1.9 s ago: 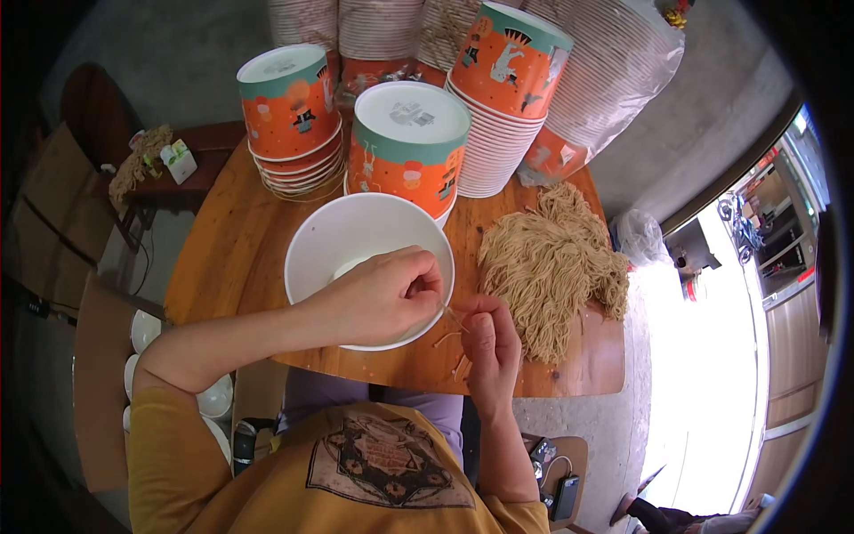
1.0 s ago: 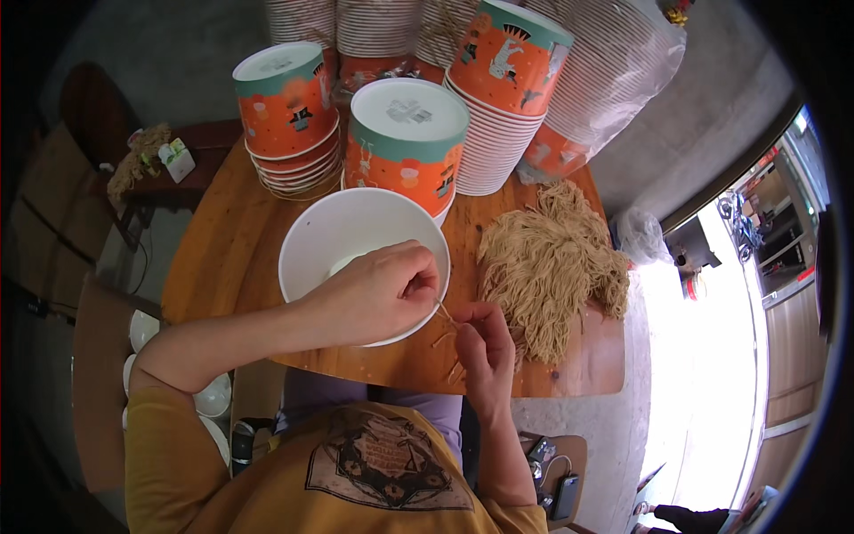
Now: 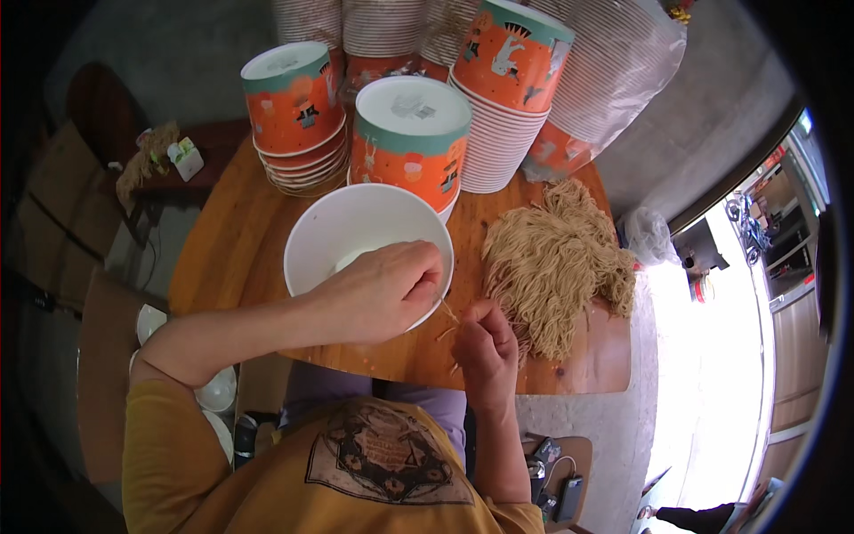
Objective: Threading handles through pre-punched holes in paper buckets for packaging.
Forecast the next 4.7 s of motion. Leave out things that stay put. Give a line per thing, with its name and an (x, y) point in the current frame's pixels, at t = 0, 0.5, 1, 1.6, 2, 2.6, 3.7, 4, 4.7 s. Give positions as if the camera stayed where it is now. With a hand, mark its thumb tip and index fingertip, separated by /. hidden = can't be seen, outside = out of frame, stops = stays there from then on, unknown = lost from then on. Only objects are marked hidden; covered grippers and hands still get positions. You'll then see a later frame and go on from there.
orange paper bucket with white inside: (368, 258) (368, 258) (373, 256) (414, 285) (415, 278) (436, 285) (417, 281) (417, 281) (412, 272)
tan twine handle string: (448, 310) (445, 302) (442, 317) (404, 291) (419, 280) (431, 263) (454, 276) (453, 275) (467, 277)
left hand: (428, 290)/(424, 282) (435, 285)/(428, 278) (395, 345)/(396, 316) (392, 304)/(382, 302) (387, 315)/(380, 308) (346, 292)/(360, 289) (461, 396)/(459, 388) (487, 363)/(484, 344) (459, 325)/(452, 295)
right hand: (470, 318)/(468, 322) (445, 319)/(448, 321) (484, 343)/(489, 342) (423, 283)/(427, 277) (455, 255)/(460, 255) (476, 258)/(477, 255) (574, 304)/(561, 284) (511, 359)/(527, 316) (482, 342)/(490, 343)

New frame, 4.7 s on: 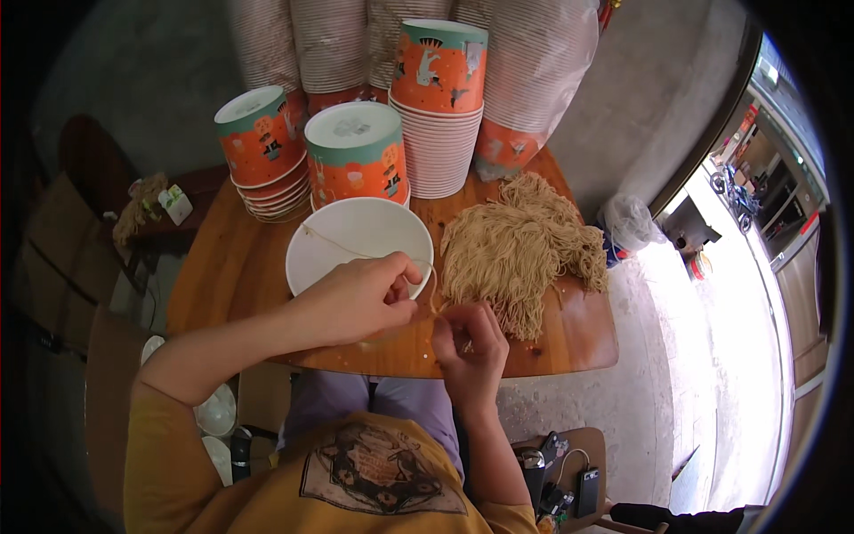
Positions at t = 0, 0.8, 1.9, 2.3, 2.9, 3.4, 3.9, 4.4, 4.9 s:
tan twine handle string: (416, 262) (373, 261) (421, 273) (401, 266) (430, 276) (356, 242) (313, 260) (392, 260) (432, 289)
left hand: (413, 304)/(406, 280) (374, 315)/(396, 286) (400, 284)/(392, 280) (409, 284)/(413, 271) (419, 284)/(430, 281) (438, 291)/(443, 289) (398, 308)/(396, 309) (414, 301)/(414, 312) (425, 291)/(427, 304)
right hand: (442, 322)/(449, 322) (406, 320)/(413, 307) (447, 313)/(451, 308) (419, 295)/(425, 294) (446, 287)/(449, 283) (452, 299)/(455, 287) (403, 291)/(404, 285) (421, 262)/(418, 256) (429, 318)/(436, 311)

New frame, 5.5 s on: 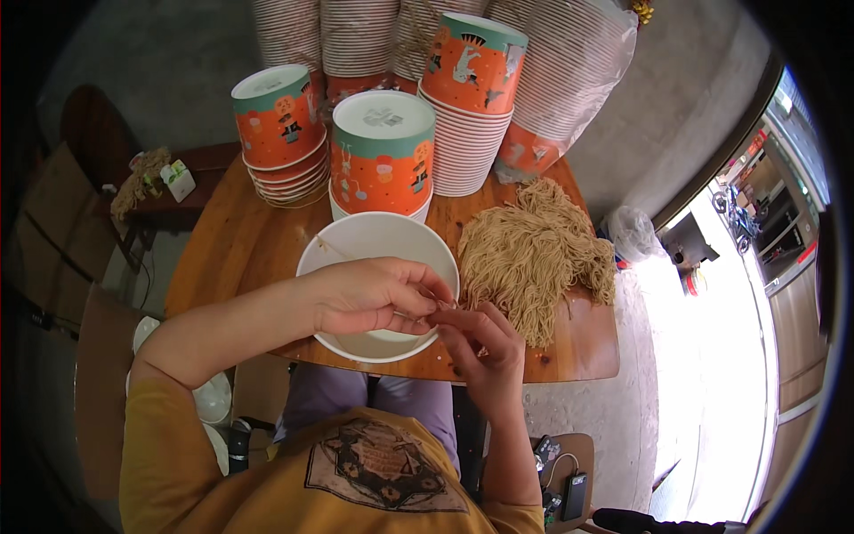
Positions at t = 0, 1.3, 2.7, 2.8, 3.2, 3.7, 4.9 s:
tan twine handle string: (435, 299) (468, 299) (354, 252) (344, 253) (349, 252) (354, 252) (368, 250)
left hand: (435, 306)/(450, 299) (454, 318)/(473, 284) (415, 309)/(437, 290) (407, 310)/(431, 291) (416, 312)/(444, 276) (430, 307)/(456, 264) (429, 318)/(447, 285)
right hand: (442, 329)/(442, 316) (511, 284)/(514, 265) (617, 346)/(638, 331) (502, 352)/(512, 340) (463, 337)/(474, 288) (443, 322)/(451, 304) (448, 317)/(452, 317)

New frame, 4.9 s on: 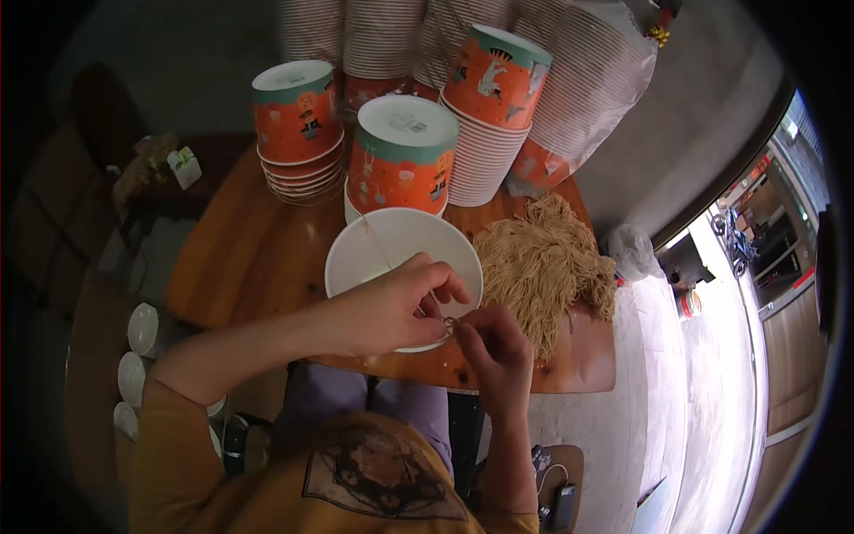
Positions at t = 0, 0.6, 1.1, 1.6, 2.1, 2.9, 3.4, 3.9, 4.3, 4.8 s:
tan twine handle string: (383, 258) (388, 258) (388, 259) (380, 258) (343, 249) (349, 254) (352, 254) (357, 257) stops
left hand: (441, 329)/(460, 298) (439, 325)/(440, 315) (439, 322)/(436, 311) (435, 331)/(438, 312) (412, 320)/(418, 300) (422, 321)/(423, 302) (426, 319)/(424, 301) (424, 325)/(428, 302) (420, 328)/(423, 311) (414, 322)/(416, 303)
right hand: (458, 329)/(461, 329) (452, 333)/(459, 329) (448, 338)/(457, 330) (450, 327)/(453, 329) (426, 317)/(432, 311) (436, 324)/(450, 317) (441, 324)/(448, 312) (437, 323)/(440, 317) (446, 325)/(448, 324) (446, 333)/(451, 331)

